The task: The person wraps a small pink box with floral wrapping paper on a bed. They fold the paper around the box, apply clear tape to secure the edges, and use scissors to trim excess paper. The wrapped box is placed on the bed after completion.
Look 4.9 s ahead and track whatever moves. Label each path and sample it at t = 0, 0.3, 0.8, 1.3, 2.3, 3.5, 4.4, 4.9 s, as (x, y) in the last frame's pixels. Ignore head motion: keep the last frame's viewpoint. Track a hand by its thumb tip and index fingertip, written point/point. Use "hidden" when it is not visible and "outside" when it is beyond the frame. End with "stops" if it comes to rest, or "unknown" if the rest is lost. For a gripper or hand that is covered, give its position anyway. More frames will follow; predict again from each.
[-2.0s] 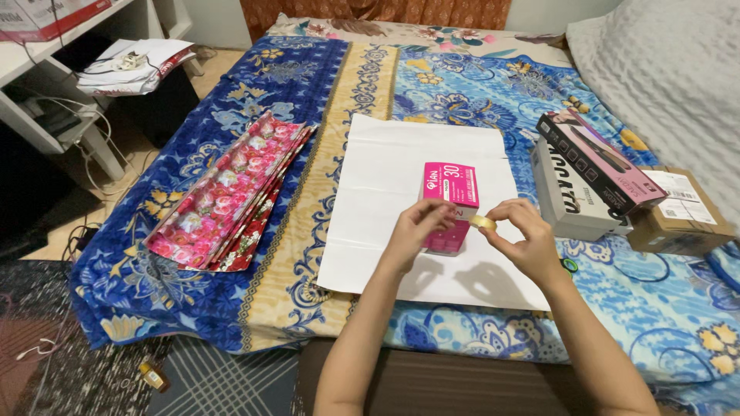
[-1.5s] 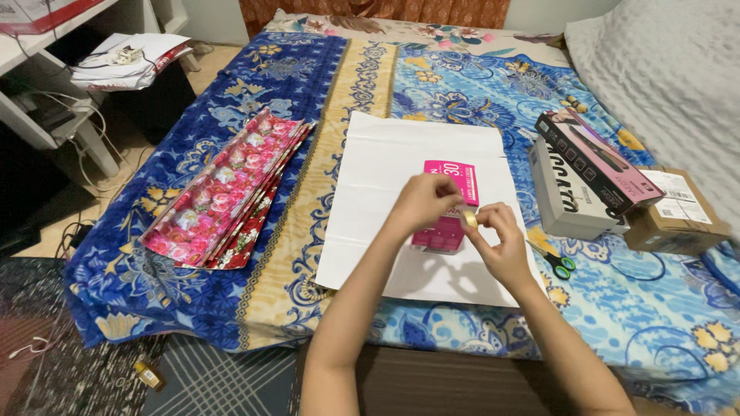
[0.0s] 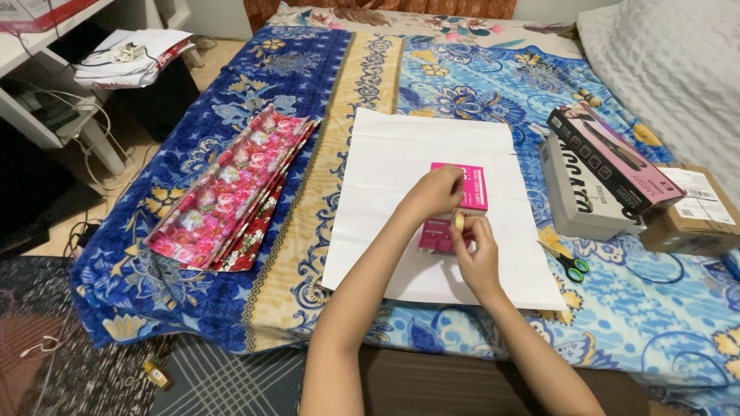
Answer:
roll of clear tape: (459, 220) (457, 223) (457, 224) (456, 224) (457, 218) (515, 229) (506, 237) (494, 229)
green and black scissors: (565, 262) (565, 262) (565, 262) (565, 262) (518, 231) (549, 236) (544, 245) (566, 237)
left hand: (460, 194)/(455, 189) (458, 193)/(454, 177) (463, 213)/(459, 198) (463, 219)/(459, 198) (461, 228)/(458, 198) (458, 204)/(456, 199) (522, 263)/(518, 199) (509, 250)/(500, 217)
right hand: (452, 228)/(457, 229) (451, 229)/(456, 232) (478, 237)/(480, 233) (567, 270)/(578, 262) (523, 236)/(531, 248) (565, 247)/(561, 247) (564, 262)/(556, 262) (561, 250)/(576, 243)

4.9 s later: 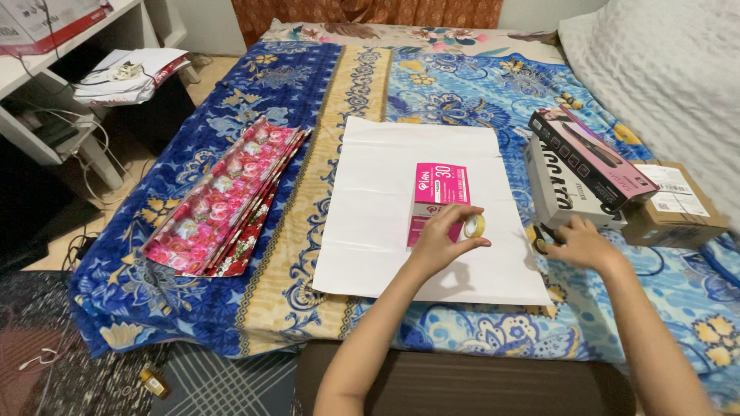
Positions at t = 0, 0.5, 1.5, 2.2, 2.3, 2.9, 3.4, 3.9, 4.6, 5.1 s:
roll of clear tape: (474, 226) (475, 220) (478, 223) (508, 212) (503, 216) (480, 218) (476, 203) (480, 210) (473, 212) (471, 212)
green and black scissors: (550, 235) (553, 239) (559, 251) stops
left hand: (488, 246)/(479, 215) (491, 239)/(473, 193) (498, 240)/(460, 216) (459, 226)/(438, 176) (450, 231)/(429, 176) (477, 201)/(472, 196) (482, 187)/(475, 189) (473, 190)/(465, 189) (463, 192)/(454, 182) (446, 207)/(460, 192)
right hand: (546, 247)/(560, 241) (515, 218)/(508, 208) (498, 201)/(497, 199) (522, 189)/(523, 185) (514, 193)/(515, 189) (481, 196)/(478, 190) (471, 212)/(485, 204) (476, 213)/(482, 215) (467, 213)/(476, 214) (466, 213)/(473, 216)

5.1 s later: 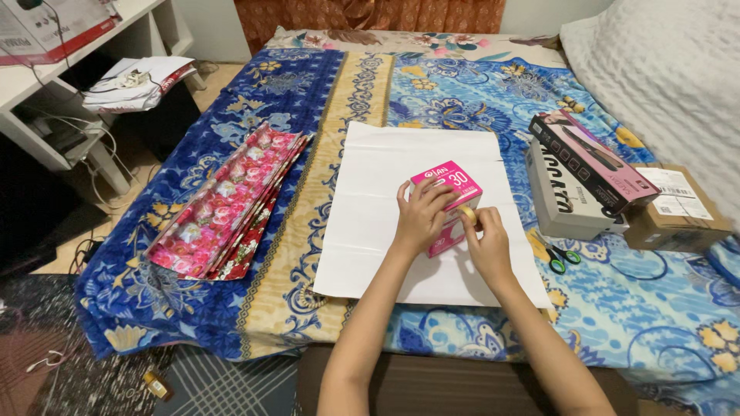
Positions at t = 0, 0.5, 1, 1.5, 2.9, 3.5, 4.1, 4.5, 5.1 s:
roll of clear tape: (467, 215) (466, 217) (466, 217) (466, 216) (470, 221) (478, 232) (495, 238) (493, 239) (474, 229)
green and black scissors: (556, 253) (556, 253) (559, 256) (565, 246) (493, 200) (545, 239) (559, 267) stops
left hand: (442, 210)/(456, 195) (448, 210)/(454, 196) (478, 236)/(462, 227) (478, 226)/(470, 226) (479, 232)/(477, 231) (485, 245)/(479, 236) (498, 252)/(497, 242) (491, 253)/(495, 243) (486, 236)/(479, 240)
right hand: (462, 216)/(470, 219) (492, 229)/(496, 226) (557, 268)/(577, 260) (574, 253)/(557, 241) (510, 210)/(513, 198) (566, 249)/(567, 239) (508, 234)/(504, 226) (507, 236)/(508, 231) (515, 223)/(514, 212)

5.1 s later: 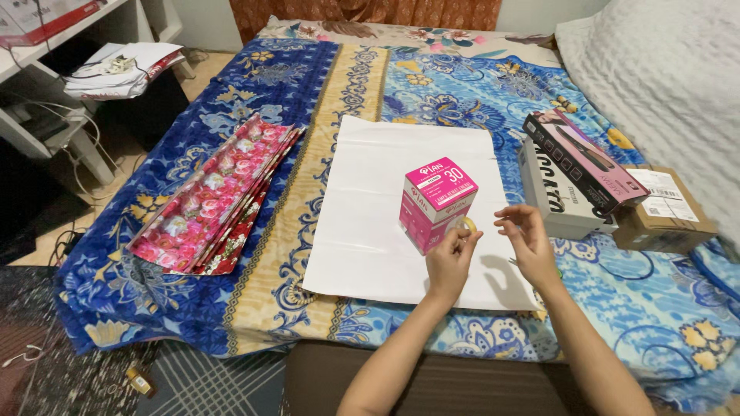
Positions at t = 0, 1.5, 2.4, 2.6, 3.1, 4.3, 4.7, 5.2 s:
pink light bulb box: (437, 205) (425, 196) (419, 193) (419, 193) (423, 193) (423, 196) (424, 191) (427, 189)
roll of clear tape: (466, 228) (516, 216) (486, 219) (480, 209) (471, 178) (460, 190) (460, 190) (452, 199)
green and black scissors: (520, 268) (520, 268) (520, 268) (520, 268) (520, 268) (520, 268) (520, 268) (545, 269)
left hand: (478, 235)/(471, 239) (421, 198)/(446, 180) (478, 225)/(472, 225) (468, 202)/(460, 203) (439, 170)/(436, 173) (442, 176)/(427, 165) (446, 175)/(413, 156) (436, 209)/(394, 155)
right hand: (507, 223)/(507, 211) (516, 229)/(515, 214) (483, 236)/(490, 226) (477, 222)/(486, 211) (471, 169)/(466, 179) (453, 185)/(458, 196) (514, 230)/(512, 226) (549, 288)/(555, 274)

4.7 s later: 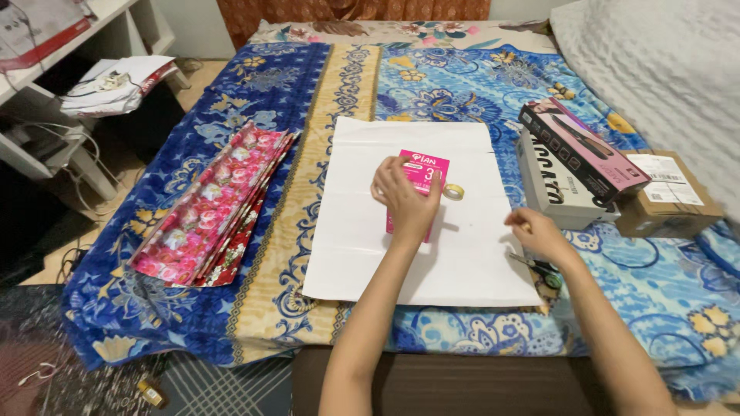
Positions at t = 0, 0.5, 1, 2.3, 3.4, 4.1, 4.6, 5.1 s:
roll of clear tape: (453, 192) (448, 201) (422, 210) (417, 213) (431, 238) (527, 230) (526, 243) (526, 243)
green and black scissors: (536, 267) (540, 271) (554, 274) (440, 207) (530, 240) (558, 250) (550, 260) (550, 260)
left hand: (439, 178)/(404, 160) (432, 211)/(386, 159) (414, 214)/(395, 205) (421, 223)/(417, 216) (434, 253)/(429, 243) (531, 242)/(534, 238) (400, 187)/(402, 167) (404, 191)/(397, 165)
right hand: (513, 228)/(510, 224) (552, 285)/(558, 270) (573, 286)/(575, 276) (464, 212)/(465, 221) (537, 251)/(549, 250) (560, 261)/(573, 259) (438, 202)/(445, 178) (415, 207)/(449, 166)

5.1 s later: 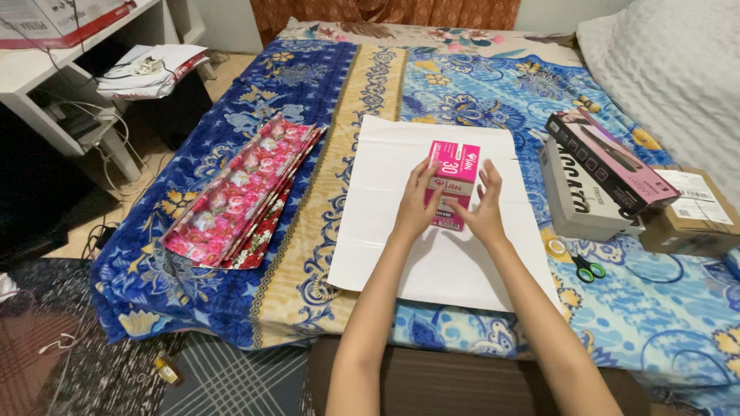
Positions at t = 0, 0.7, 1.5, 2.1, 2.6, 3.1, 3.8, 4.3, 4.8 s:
pink light bulb box: (450, 185) (434, 184) (452, 220) (456, 225) (456, 223) (455, 217) stops
left hand: (440, 188)/(435, 162) (385, 174)/(407, 175) (424, 215)/(407, 208) (432, 224)/(426, 202) (436, 228)/(452, 218) (454, 235)/(447, 223) (460, 214)/(446, 214) (451, 215)/(448, 208) (459, 242)/(457, 223)
right hand: (449, 204)/(486, 166) (491, 186)/(484, 172) (493, 202)/(476, 205) (497, 207)/(498, 200) (470, 284)/(467, 270) (472, 231)/(475, 224) (469, 217)/(474, 215) (465, 220)/(477, 217) (477, 218)/(482, 199)

